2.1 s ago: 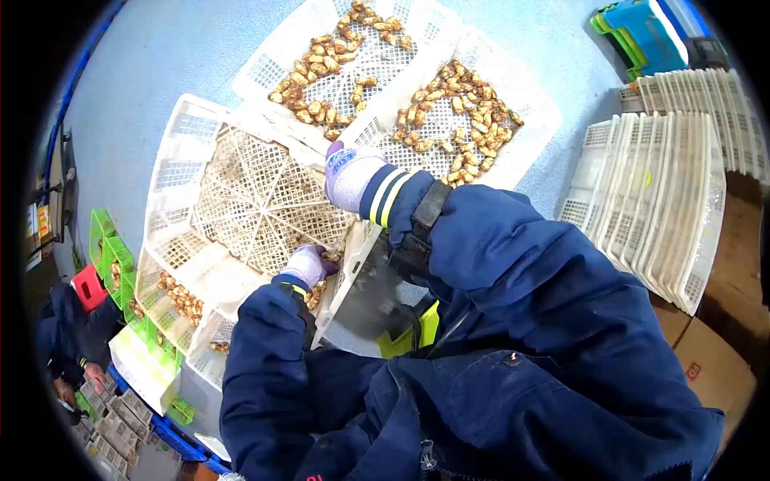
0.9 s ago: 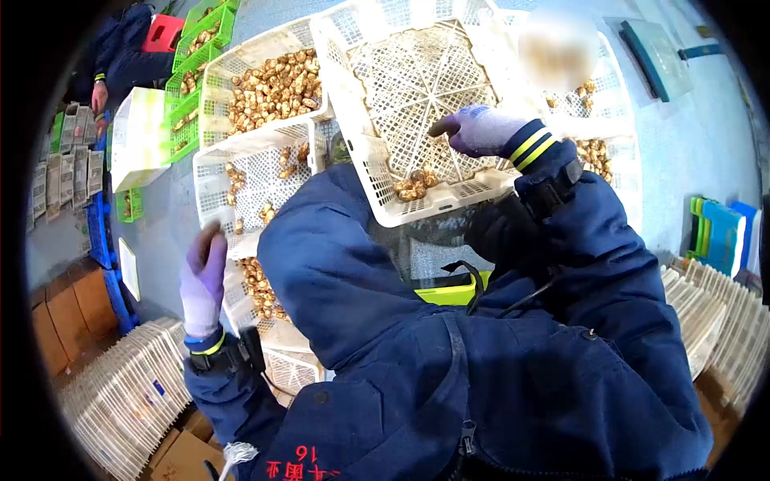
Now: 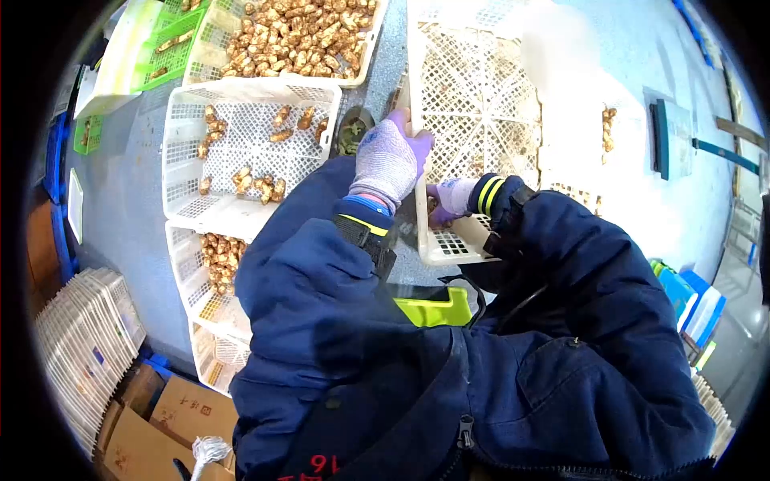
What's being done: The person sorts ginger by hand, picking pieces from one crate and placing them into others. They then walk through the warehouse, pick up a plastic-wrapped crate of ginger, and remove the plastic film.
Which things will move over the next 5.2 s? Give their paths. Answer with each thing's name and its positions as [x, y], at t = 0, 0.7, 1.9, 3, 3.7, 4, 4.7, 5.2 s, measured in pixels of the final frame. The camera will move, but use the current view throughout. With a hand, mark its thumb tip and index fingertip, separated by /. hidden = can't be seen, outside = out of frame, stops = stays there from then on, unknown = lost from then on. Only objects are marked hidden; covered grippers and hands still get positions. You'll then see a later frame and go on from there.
white perforated plastic crate: [484, 120] [489, 117] [558, 172] stops
stubby ginger piece: hidden hidden [550, 343] [526, 346] [512, 370] [498, 362] [504, 339] [509, 361]
elongated ginger piece: [453, 209] [457, 229] [613, 372] [593, 372] [604, 413] [621, 382] [553, 356] [548, 388]
left hand: [427, 135]/[406, 123] [428, 135]/[411, 125] [599, 424]/[612, 384] [587, 419]/[585, 382] [580, 435]/[582, 411] [570, 432]/[579, 374] [560, 404]/[580, 368] [536, 456]/[579, 400]
right hand: [431, 224]/[425, 204] [442, 231]/[434, 221] [630, 410]/[624, 389] [596, 408]/[622, 403] [602, 456]/[608, 426] [614, 428]/[629, 397] [578, 431]/[611, 423] [546, 432]/[557, 400]

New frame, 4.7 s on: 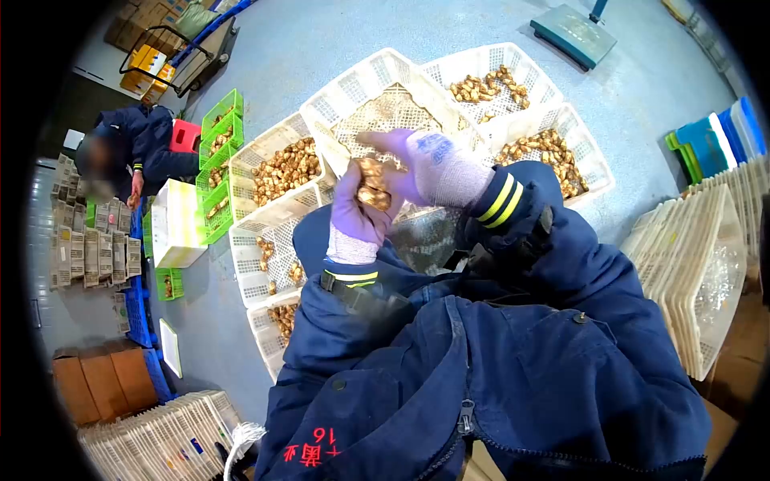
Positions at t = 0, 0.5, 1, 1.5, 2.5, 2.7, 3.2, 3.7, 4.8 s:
stubby ginger piece: [373, 197] [345, 188] [327, 178] [368, 217] [467, 160] [423, 173] [375, 188] [387, 197] [413, 184]
elongated ginger piece: [371, 170] [337, 168] [374, 171] [382, 173] [515, 139] [459, 145] [412, 149] [398, 155] [443, 160]
left hand: [348, 167]/[368, 154] [309, 175]/[332, 151] [304, 190]/[317, 157] [363, 190]/[387, 188] [499, 157]/[492, 144] [448, 161]/[442, 150] [369, 152]/[390, 152] [397, 174]/[402, 163] [432, 182]/[425, 173]
right hand: [386, 171]/[368, 139] [370, 192]/[375, 177] [393, 178]/[385, 151] [404, 166]/[384, 150] [518, 116]/[515, 84] [474, 124]/[455, 98] [435, 160]/[423, 150] [427, 175]/[417, 197] [440, 166]/[435, 174]

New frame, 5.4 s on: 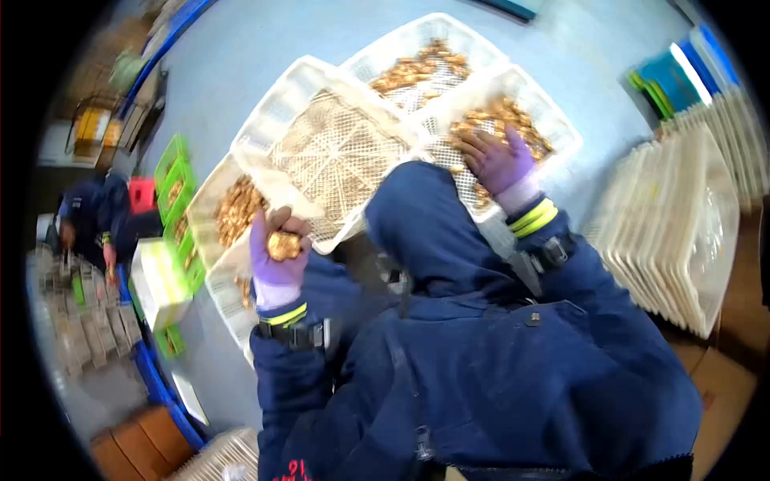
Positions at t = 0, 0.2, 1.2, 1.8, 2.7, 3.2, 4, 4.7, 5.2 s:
white perforated plastic crate: [333, 154] [333, 154] [333, 154] [327, 157] [331, 117] [685, 49] outside [277, 7] outside
crumpled clear plastic film: [705, 228] [705, 228] [705, 228] [705, 228] [705, 228] [705, 228] [705, 228] [716, 215] hidden
stubby ginger piece: [284, 245] [248, 286] hidden hidden hidden hidden hidden hidden hidden
left hand: [255, 215]/[283, 217] [217, 264]/[239, 270] [286, 419]/[291, 415] [208, 382]/[207, 362] [212, 279]/[229, 255] [241, 197]/[268, 171] [489, 151]/[452, 101] [290, 151]/[302, 141] [329, 126]/[338, 114]
right hand: [510, 127]/[476, 130] [456, 143]/[431, 139] [264, 251]/[269, 245] [351, 187]/[361, 210] [370, 170]/[365, 178] [708, 128]/[701, 118] [648, 126]/[637, 120] [694, 208]/[711, 210] [762, 256]/[765, 262]

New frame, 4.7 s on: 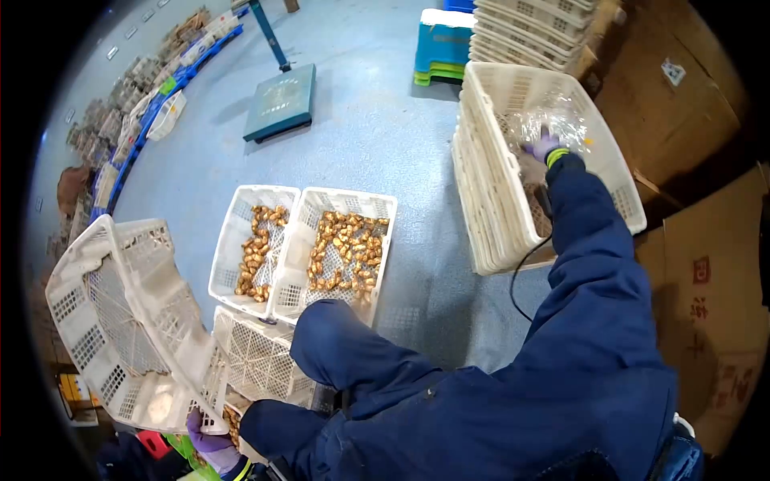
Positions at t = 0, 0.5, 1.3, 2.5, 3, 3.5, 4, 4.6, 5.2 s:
white perforated plastic crate: [130, 325] [145, 292] [229, 190] [565, 109] [563, 131] [548, 129] stops
crumpled clear plastic film: [547, 127] [605, 75] [567, 467] [567, 467] [567, 467] hidden hidden hidden hidden
left hand: [192, 416]/[194, 405] [200, 387]/[200, 376] [245, 358]/[237, 339] [234, 380]/[233, 362] [265, 372]/[271, 361] [285, 396]/[293, 392] [297, 425]/[305, 423] [305, 423]/[308, 419] [299, 419]/[301, 414]
right hand: [526, 146]/[545, 124] [620, 105]/[631, 102] [318, 371]/[318, 345] [529, 183]/[554, 149] [535, 201]/[548, 174] [244, 407]/[233, 391] [287, 431]/[286, 424] [301, 420]/[296, 418] [287, 421]/[290, 418]

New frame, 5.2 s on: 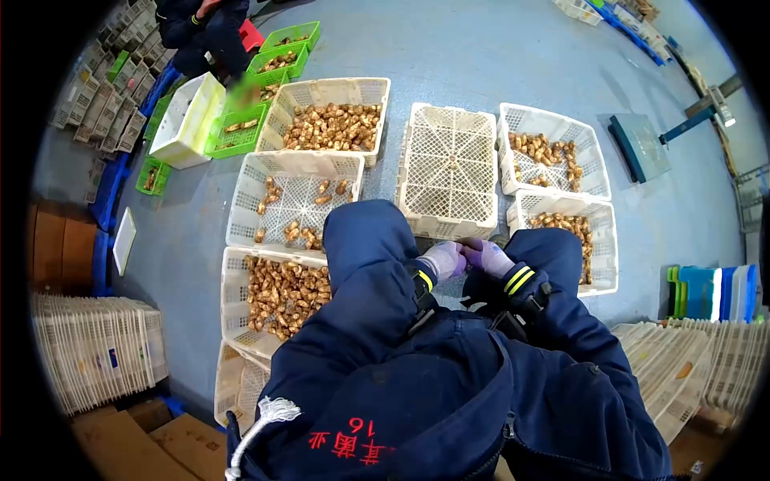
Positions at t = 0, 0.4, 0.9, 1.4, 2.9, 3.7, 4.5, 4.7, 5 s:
left hand: [463, 261]/[464, 259] [463, 261]/[463, 257] [463, 246]/[463, 244] [457, 197]/[459, 196] [275, 34]/[275, 38] outside outside outside outside
right hand: [461, 248]/[456, 247] [462, 257]/[457, 250] [473, 236]/[466, 227] [458, 187]/[451, 182] [608, 48]/[613, 51] unknown

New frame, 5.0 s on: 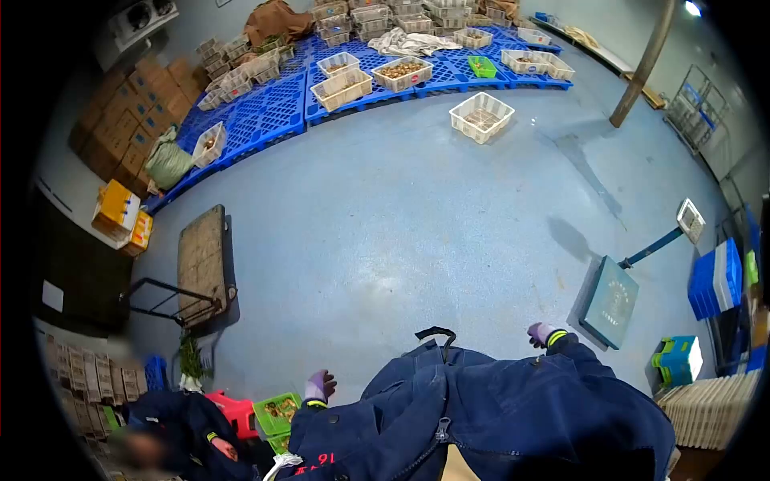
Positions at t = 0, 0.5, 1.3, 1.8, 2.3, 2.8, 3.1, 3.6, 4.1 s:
left hand: [324, 370]/[328, 374] [338, 238]/[341, 243] [284, 179]/[288, 185] [287, 133]/[287, 134] [265, 125]/[265, 129] [264, 109]/[266, 111] [251, 106]/[253, 109] [253, 96]/[254, 99] [244, 76]/[244, 77]
right hand: [527, 334]/[527, 339] [524, 261]/[524, 260] [427, 140]/[428, 147] [406, 103]/[408, 106] [357, 89]/[358, 90] [340, 72]/[341, 75] [328, 67]/[329, 69] [309, 56]/[312, 58] [301, 45]/[303, 48]

